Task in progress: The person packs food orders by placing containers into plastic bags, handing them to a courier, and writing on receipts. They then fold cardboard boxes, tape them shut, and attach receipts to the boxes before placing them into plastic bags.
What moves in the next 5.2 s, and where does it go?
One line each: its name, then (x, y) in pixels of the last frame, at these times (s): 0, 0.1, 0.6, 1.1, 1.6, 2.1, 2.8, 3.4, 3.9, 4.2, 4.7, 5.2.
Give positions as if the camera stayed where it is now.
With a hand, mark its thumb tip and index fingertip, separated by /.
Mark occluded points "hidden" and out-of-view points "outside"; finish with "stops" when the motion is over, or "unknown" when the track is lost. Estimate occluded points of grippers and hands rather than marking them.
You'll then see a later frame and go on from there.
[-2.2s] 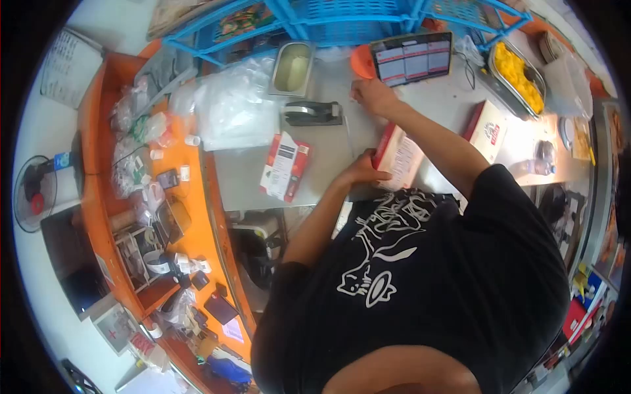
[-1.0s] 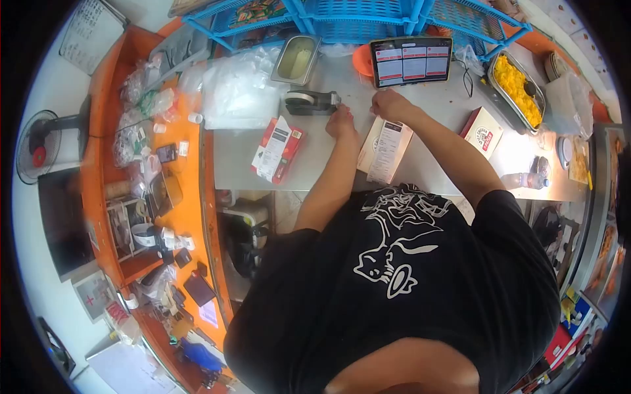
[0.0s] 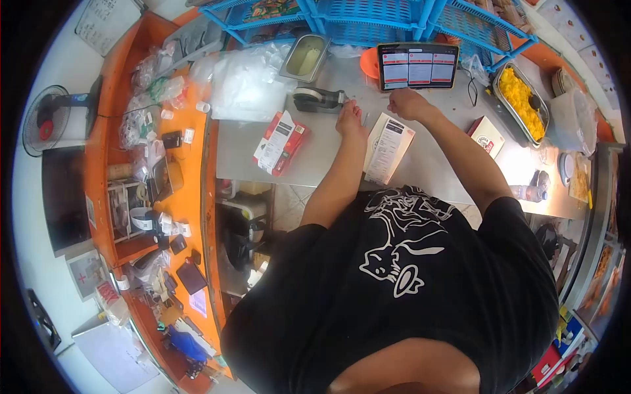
clear clamshell with wrapped food: (540, 181) (540, 181) (540, 181) (540, 181) (540, 181) (543, 183) (575, 174) (391, 132) (313, 152) (296, 156) (281, 145) (281, 125)
strip of clear tape: (373, 100) (373, 101) (405, 130) hidden hidden hidden hidden hidden hidden hidden hidden hidden
strip of clear tape: hidden hidden hidden hidden hidden hidden hidden hidden hidden (327, 96) (345, 96) (354, 100)
left hand: (347, 99)/(349, 100) (348, 101)/(350, 102) (351, 140)/(351, 138) (350, 155)/(343, 151) (440, 163)/(440, 160) (546, 151)/(535, 153) (573, 173)/(563, 156) (383, 154)/(371, 139) (316, 160)/(306, 150) (295, 165)/(290, 156) (280, 151)/(278, 143) (276, 134)/(282, 124)
right hand: (389, 107)/(396, 107) (388, 108)/(394, 108) (408, 167)/(407, 129) (397, 170)/(411, 145) (561, 207)/(564, 205) (547, 187)/(546, 178) (571, 186)/(570, 177) (414, 146)/(416, 140) (341, 138)/(342, 133) (328, 96)/(335, 96) (354, 94)/(357, 93) (359, 101)/(374, 106)

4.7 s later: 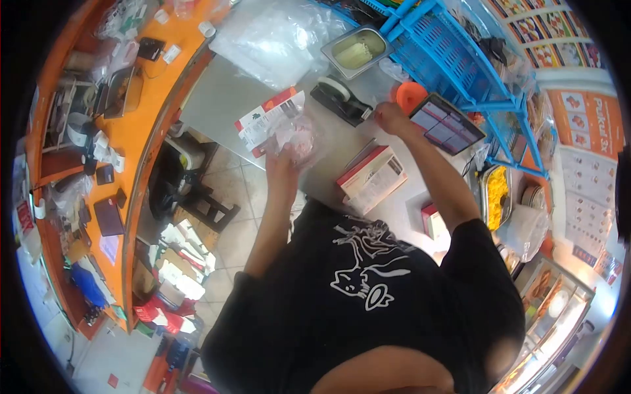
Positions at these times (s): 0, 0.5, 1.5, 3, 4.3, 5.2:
clear clamshell with wrapped food: (296, 140) (314, 121) (387, 131) (428, 170) stops
clear plastic bag: hidden hidden hidden (271, 38) (214, 91) (204, 105)
strip of clear tape: (366, 109) (374, 122) (413, 161) hidden hidden hidden
left hand: (287, 143)/(283, 126) (301, 127)/(305, 113) (387, 145)/(374, 119) (260, 37)/(257, 28) (172, 81)/(182, 81) (168, 107)/(177, 91)
right hand: (376, 114)/(378, 115) (379, 126)/(389, 138) (417, 165)/(415, 172) (432, 188)/(432, 195) (272, 90)/(274, 82) (304, 137)/(340, 109)

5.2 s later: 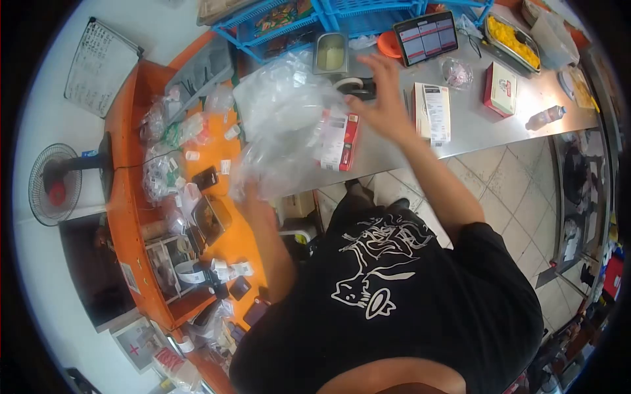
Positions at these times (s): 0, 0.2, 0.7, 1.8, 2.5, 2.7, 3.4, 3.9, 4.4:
red food box with receipt: (337, 140) (337, 140) (337, 140) (337, 140) (337, 140) (337, 140) (331, 138) (345, 146) (257, 125)
clear plastic bag: (279, 158) (279, 156) (281, 153) (271, 163) (261, 152) (259, 158) (272, 146) (277, 149) (259, 151)
left hand: (256, 174)/(253, 165) (276, 176)/(271, 177) (272, 161)/(261, 152) (258, 154)/(251, 148) (252, 167)/(245, 152) (251, 152)/(250, 138) (257, 155)/(247, 134) (258, 154)/(249, 137) (242, 143)/(249, 138)
right hand: (348, 107)/(347, 76) (300, 123)/(290, 115) (303, 57)/(302, 52) (276, 153)/(278, 147) (265, 140)/(267, 138) (266, 145)/(266, 142) (322, 129)/(327, 100) (345, 159)/(327, 125) (256, 147)/(244, 101)

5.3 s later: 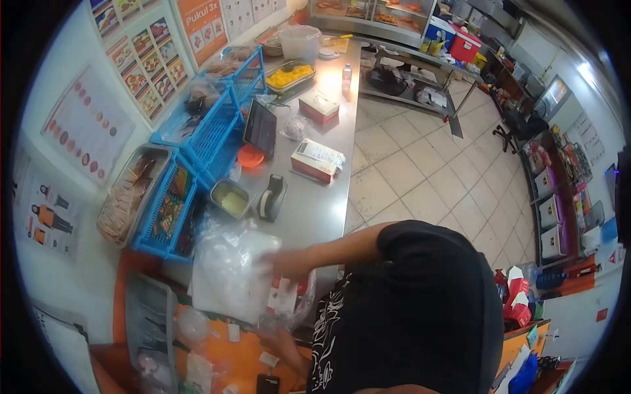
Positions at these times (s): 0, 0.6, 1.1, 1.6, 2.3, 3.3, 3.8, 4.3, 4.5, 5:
red food box with receipt: (285, 296) (285, 296) (269, 296) (269, 279) (277, 271) (300, 274) (295, 260) (311, 207) (326, 198) (297, 241)
clear plastic bag: (288, 305) (286, 298) (273, 297) (273, 287) (272, 280) (299, 284) (301, 269) (318, 225) (335, 223) (311, 252)
left hand: (273, 328)/(250, 325) (275, 330)/(259, 325) (262, 329)/(246, 324) (318, 367)/(274, 330) (263, 272)/(256, 271) (325, 291)/(325, 277) (308, 257)/(304, 247) (295, 217)/(289, 213) (319, 224)/(316, 223) (315, 258)/(309, 259)
right hand: (290, 284)/(262, 269) (277, 252)/(276, 247) (271, 241)/(276, 234) (257, 233)/(251, 219) (284, 270)/(271, 250) (308, 300)/(290, 296) (333, 232)/(308, 218) (280, 211)/(291, 231) (285, 227)/(292, 236) (227, 201)/(226, 202)

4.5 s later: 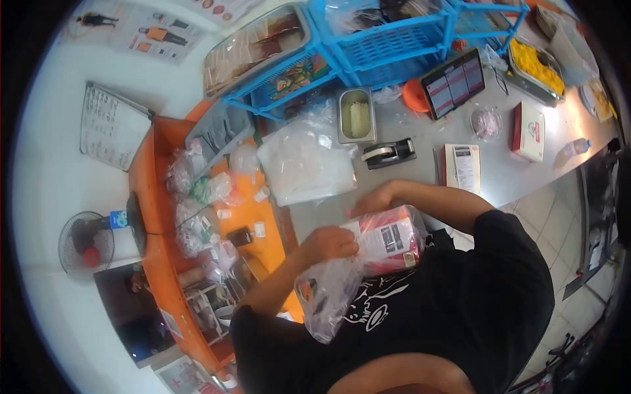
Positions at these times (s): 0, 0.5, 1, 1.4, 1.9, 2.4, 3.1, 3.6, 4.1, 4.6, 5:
red food box with receipt: (383, 241) (367, 208) (367, 221) (373, 226) (378, 228) (361, 235) (364, 235) (382, 213) (381, 209) (382, 213) (364, 223)
clear plastic bag: (353, 266) (369, 227) (368, 235) (365, 242) (359, 224) (346, 207) (344, 208) (342, 212) (338, 211) (342, 229) (344, 235)
thin white cable tie: hidden hidden (351, 148) (351, 209) (355, 222) (358, 234) (348, 230) hidden hidden hidden hidden
left hand: (348, 250)/(345, 247) (353, 232)/(350, 226) (348, 243)/(348, 233) (348, 241)/(345, 234) (347, 233)/(343, 228) (348, 228)/(348, 227) (347, 228)/(349, 225) (341, 228)/(345, 226) (340, 234)/(345, 229) (347, 233)/(345, 224) (334, 237)/(330, 229)
right hand: (347, 204)/(347, 212) (356, 111)/(356, 109) (352, 134)/(350, 132) (350, 203)/(350, 201) (358, 222)/(354, 219) (355, 232)/(347, 231) (353, 228)/(346, 226) (351, 243)/(338, 238) (354, 246)/(345, 241) (346, 220)/(348, 219) (367, 189)/(368, 189)

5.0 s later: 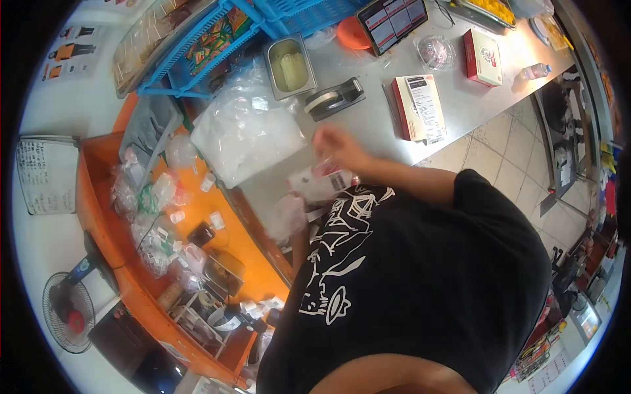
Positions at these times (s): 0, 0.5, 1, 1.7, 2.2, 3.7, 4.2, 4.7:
red food box with receipt: (323, 181) (247, 249) (245, 254) stops
clear plastic bag: (306, 199) (242, 263) (242, 259) (241, 268) stops
clear plastic bag: hidden hidden hidden (207, 133) (184, 124) (371, 272) (358, 236) (371, 233)
left hand: (297, 205)/(290, 197) (242, 267)/(236, 267) (250, 217)/(242, 217) (203, 145)/(199, 140) (191, 157)/(170, 154) (326, 284)/(305, 278) (334, 259)/(317, 251) (383, 239)/(369, 238)
right hand: (320, 141)/(322, 141) (398, 56)/(394, 39) (391, 48)/(389, 33) (216, 133)/(212, 129) (185, 99)/(186, 83) (364, 245)/(358, 252) (391, 180)/(376, 173) (378, 215)/(375, 211)

